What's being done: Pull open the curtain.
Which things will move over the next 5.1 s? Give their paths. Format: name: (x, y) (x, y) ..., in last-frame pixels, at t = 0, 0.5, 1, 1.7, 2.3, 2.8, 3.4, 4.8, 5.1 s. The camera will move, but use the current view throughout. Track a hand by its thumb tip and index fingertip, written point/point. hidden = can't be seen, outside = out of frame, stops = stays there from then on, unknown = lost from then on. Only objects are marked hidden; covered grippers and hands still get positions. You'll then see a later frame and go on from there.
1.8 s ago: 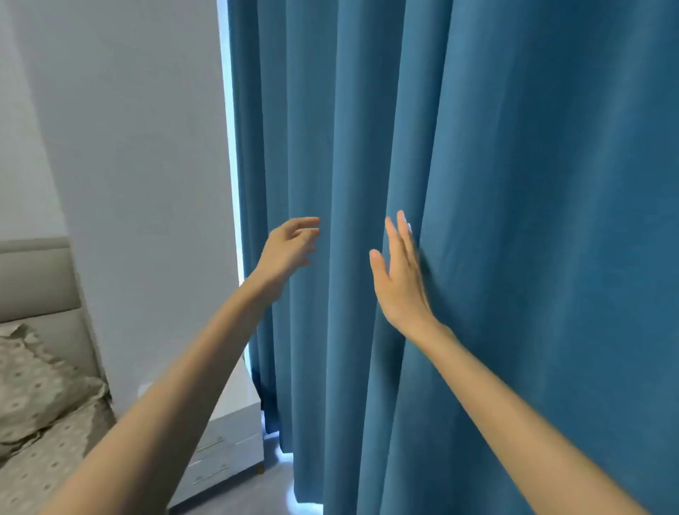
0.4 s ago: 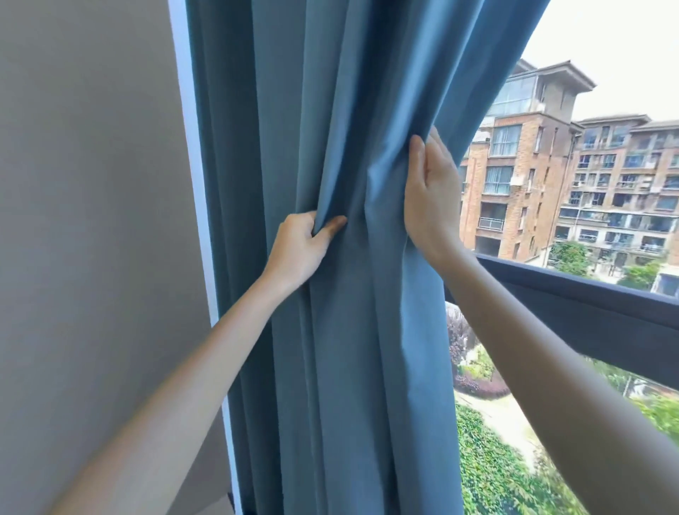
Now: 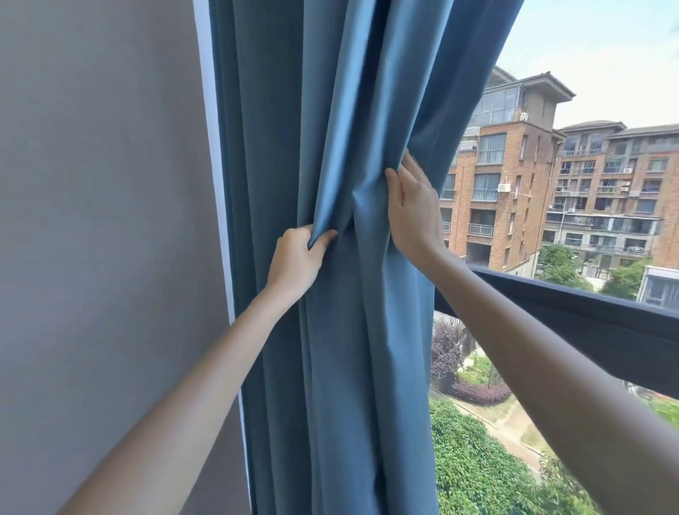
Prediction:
blue curtain panel: (339, 255) (284, 231) (263, 227) (284, 240) (303, 250) (303, 250) hidden hidden hidden
left hand: (334, 228)/(307, 250) (273, 211)/(264, 229) (254, 214)/(255, 230) (286, 238)/(288, 248) (380, 221)/(379, 197) outside unknown
right hand: (395, 170)/(380, 165) (300, 167)/(294, 168) (275, 176)/(270, 183) (312, 199)/(318, 211) (456, 213)/(449, 198) outside unknown

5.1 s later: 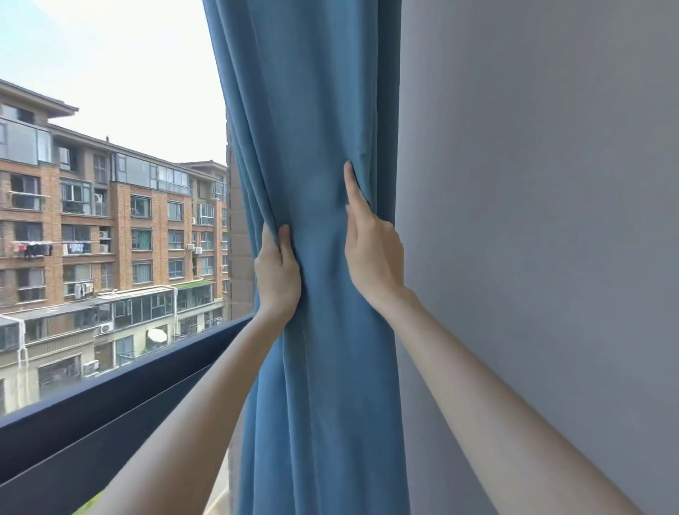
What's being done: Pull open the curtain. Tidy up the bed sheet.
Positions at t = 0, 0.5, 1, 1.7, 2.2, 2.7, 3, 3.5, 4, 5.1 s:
blue curtain panel: (320, 255) (367, 243) (365, 260) (351, 211) (355, 146) (373, 154) (373, 180) (360, 247) (360, 247) hidden
left hand: (282, 229)/(286, 220) (345, 234)/(346, 224) (341, 249)/(349, 249) (315, 145)/(310, 141) (326, 114)/(310, 76) (351, 140)/(355, 107) (359, 164)/(346, 128) (343, 221)/(359, 195) (424, 205)/(437, 177) unknown
right hand: (356, 213)/(352, 163) (388, 224)/(383, 196) (379, 244)/(365, 218) (363, 154)/(376, 113) (388, 137)/(385, 85) (406, 149)/(403, 104) (403, 162)/(401, 121) (408, 193)/(404, 171) (492, 231)/(476, 206) unknown

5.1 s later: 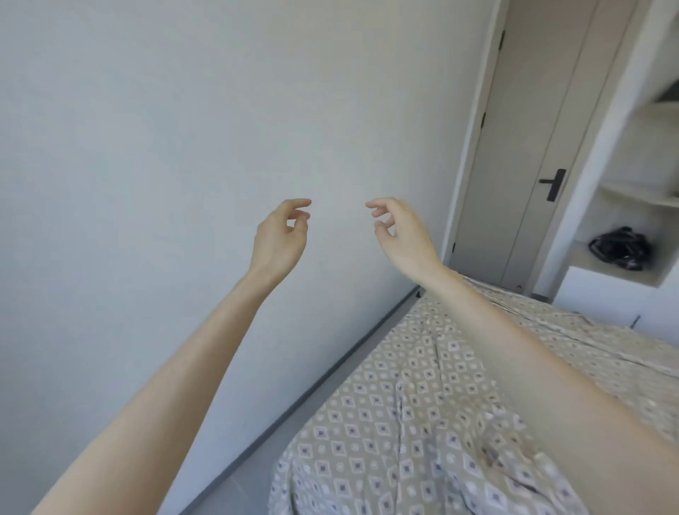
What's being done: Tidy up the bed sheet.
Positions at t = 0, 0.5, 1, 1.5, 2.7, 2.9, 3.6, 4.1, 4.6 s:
beige diamond-patterned blanket: (509, 451) (509, 451) (509, 451) (509, 451) (509, 451) (509, 451) (509, 451) (509, 451) (505, 429)
left hand: (297, 217)/(311, 200) (342, 251)/(354, 244) (354, 262)/(366, 258) (381, 250)/(391, 250) (441, 255)/(450, 258) (449, 260)/(456, 265) (476, 284)/(477, 293) (485, 301)/(486, 311) (487, 313)/(487, 322)
right hand: (381, 223)/(366, 207) (411, 271)/(405, 257) (412, 288)/(413, 277) (418, 273)/(421, 267) (459, 270)/(463, 270) (462, 278)/(466, 280) (455, 303)/(458, 309) (450, 308)/(454, 313) (446, 316)/(447, 327)

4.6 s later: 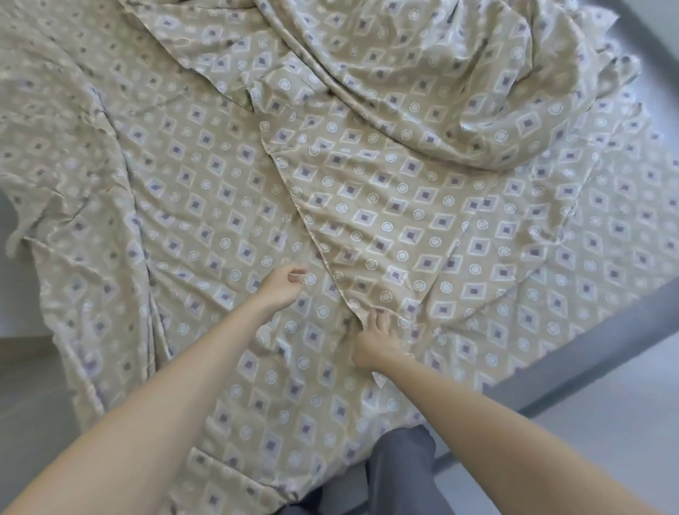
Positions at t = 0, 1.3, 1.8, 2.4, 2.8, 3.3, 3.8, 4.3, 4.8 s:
beige diamond-patterned blanket: (424, 138) (407, 40) (396, 67) (321, 122) (296, 154) (269, 194) (235, 208) (253, 201) (262, 227)
left hand: (290, 281)/(304, 269) (429, 161)/(452, 121) (298, 196)/(328, 153) outside outside outside outside outside outside
right hand: (363, 349)/(364, 332) outside (592, 331)/(628, 376) outside outside outside outside outside outside

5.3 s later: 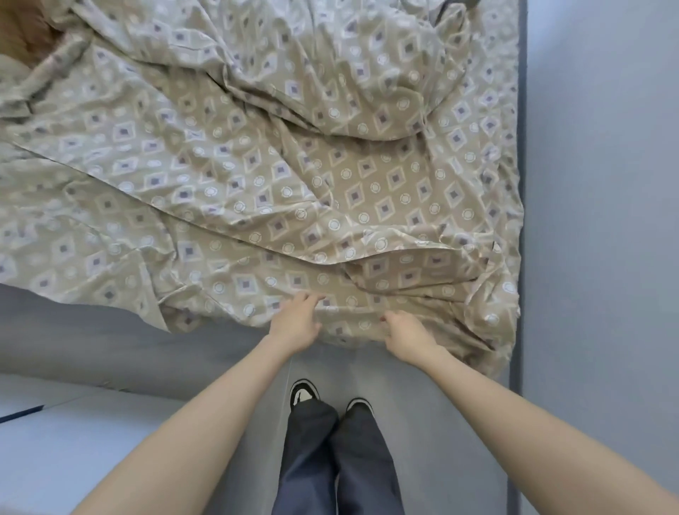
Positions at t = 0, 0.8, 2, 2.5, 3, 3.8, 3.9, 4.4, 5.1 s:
beige diamond-patterned bed sheet: (191, 265) (239, 288) (288, 372) (136, 236) stops
left hand: (317, 321)/(323, 293) (298, 337)/(320, 317) (383, 499)/(381, 437) (414, 428)/(408, 398) (208, 371)/(215, 322) outside outside outside outside
right hand: (394, 335)/(384, 318) (410, 368)/(398, 357) (503, 453)/(491, 437) (542, 432)/(511, 405) (421, 348)/(388, 325) outside outside outside outside

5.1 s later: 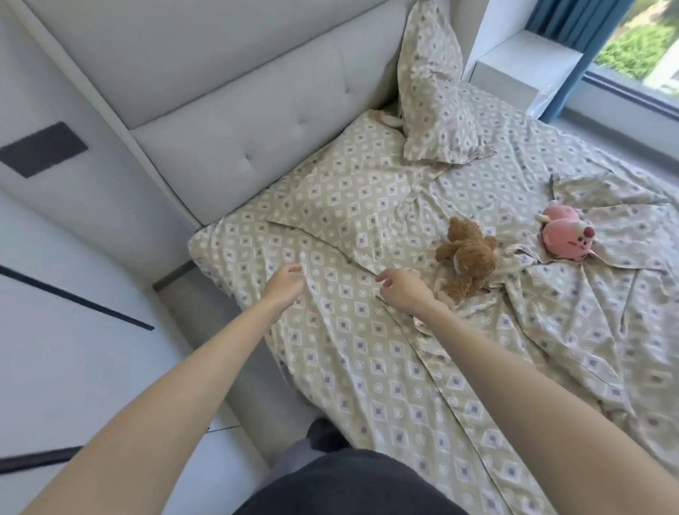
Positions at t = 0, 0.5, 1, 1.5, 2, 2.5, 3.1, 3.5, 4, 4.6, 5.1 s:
beige diamond-patterned bed sheet: (355, 356) (355, 356) (355, 356) (355, 356) (355, 356) (352, 357) (359, 351) (363, 355) (357, 346) (353, 346) (343, 340)
left hand: (297, 280)/(299, 264) (269, 259)/(274, 251) (290, 210)/(299, 212) (291, 244)/(303, 248) (286, 269)/(297, 273) (261, 286)/(274, 291) (267, 288)/(264, 288) (258, 288)/(256, 288) (229, 254)/(243, 256) (237, 258)/(239, 258) (231, 251)/(230, 252)
right hand: (388, 287)/(377, 278) (351, 270)/(342, 265) (346, 247)/(344, 245) (313, 298)/(317, 295) (286, 320)/(293, 315) (262, 327)/(276, 320) (271, 329)/(276, 326) (256, 333)/(261, 325) (225, 293)/(238, 290) (242, 297)/(245, 293) (215, 290)/(219, 289)

